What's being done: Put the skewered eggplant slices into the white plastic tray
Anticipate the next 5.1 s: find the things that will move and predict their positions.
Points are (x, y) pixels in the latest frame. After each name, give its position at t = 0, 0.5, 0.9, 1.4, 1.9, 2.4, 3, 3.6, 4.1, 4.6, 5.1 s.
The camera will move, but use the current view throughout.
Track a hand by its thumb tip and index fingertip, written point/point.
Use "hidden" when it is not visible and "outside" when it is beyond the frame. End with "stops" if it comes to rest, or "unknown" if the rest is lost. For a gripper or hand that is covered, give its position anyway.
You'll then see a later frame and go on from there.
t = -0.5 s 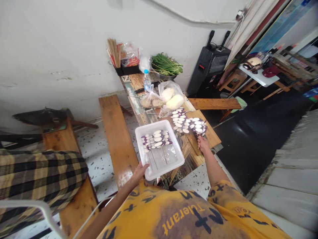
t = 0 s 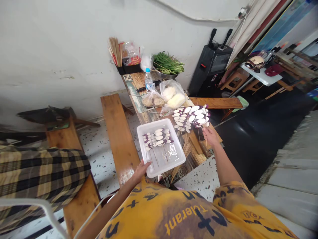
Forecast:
large bunch of eggplant skewers: (199, 117) (164, 153) (164, 149) (162, 150) (159, 154) (164, 151) stops
right hand: (203, 127)/(201, 131) (166, 138)/(169, 137) (142, 138)/(145, 138) (161, 141)/(158, 136) (160, 153)/(157, 146) (154, 161)/(148, 155) (156, 157)/(152, 151) (180, 125)/(185, 125) (181, 126)/(185, 125) (187, 124)/(188, 123) (193, 127)/(191, 130)

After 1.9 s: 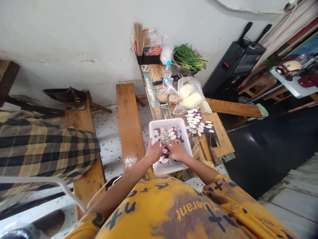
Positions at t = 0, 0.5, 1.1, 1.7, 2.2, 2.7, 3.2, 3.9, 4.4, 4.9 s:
large bunch of eggplant skewers: (194, 121) (194, 121) (194, 121) (194, 121) (195, 121) (195, 122) (199, 124) (174, 161) (171, 153) (172, 151)
left hand: (161, 151)/(166, 148) (151, 149)/(155, 146) (152, 153)/(155, 149) (153, 155)/(156, 152) (151, 155)/(155, 152) (152, 155)/(155, 152) (153, 154)/(156, 151) (162, 154)/(164, 149) (163, 158)/(161, 148) (164, 148)/(166, 140)
right hand: (168, 152)/(166, 145) (161, 160)/(156, 153) (165, 157)/(161, 149) (193, 128)/(198, 128) (193, 129)/(196, 128) (199, 127)/(201, 127) (208, 134)/(204, 135) (186, 143)/(187, 141) (165, 134)/(162, 133) (177, 152)/(178, 143)

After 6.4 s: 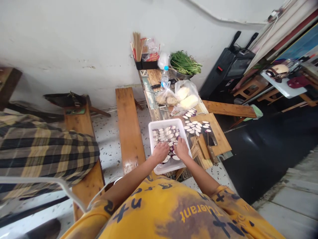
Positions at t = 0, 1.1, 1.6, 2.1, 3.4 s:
bunch of eggplant skewers: (193, 128) (193, 128) (195, 127) (196, 126) (177, 133)
left hand: (168, 152)/(168, 148) (166, 157)/(166, 147) (160, 160)/(164, 152) stops
right hand: (175, 145)/(179, 137) (191, 138)/(195, 139) unknown

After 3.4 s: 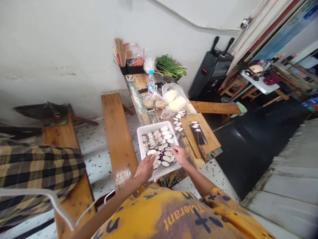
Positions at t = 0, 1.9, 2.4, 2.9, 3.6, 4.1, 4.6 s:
small bunch of eggplant skewers: (180, 116) (180, 116) (180, 116) (180, 113) (190, 105) (152, 136) (151, 137)
left hand: (151, 165)/(155, 156) (155, 159)/(156, 152) (153, 159)/(155, 151) stops

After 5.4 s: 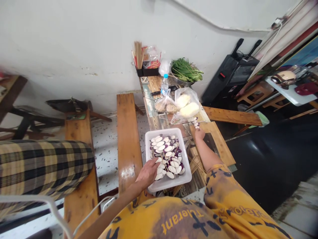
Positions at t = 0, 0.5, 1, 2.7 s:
single eggplant skewer: (196, 123) (185, 132) (167, 150) (169, 141)
left hand: (155, 169)/(161, 163) (156, 169)/(160, 162) (161, 172)/(164, 162) unknown
right hand: (194, 128)/(196, 127) (190, 138)/(187, 138) (172, 162)/(171, 156) (160, 155)/(160, 145)

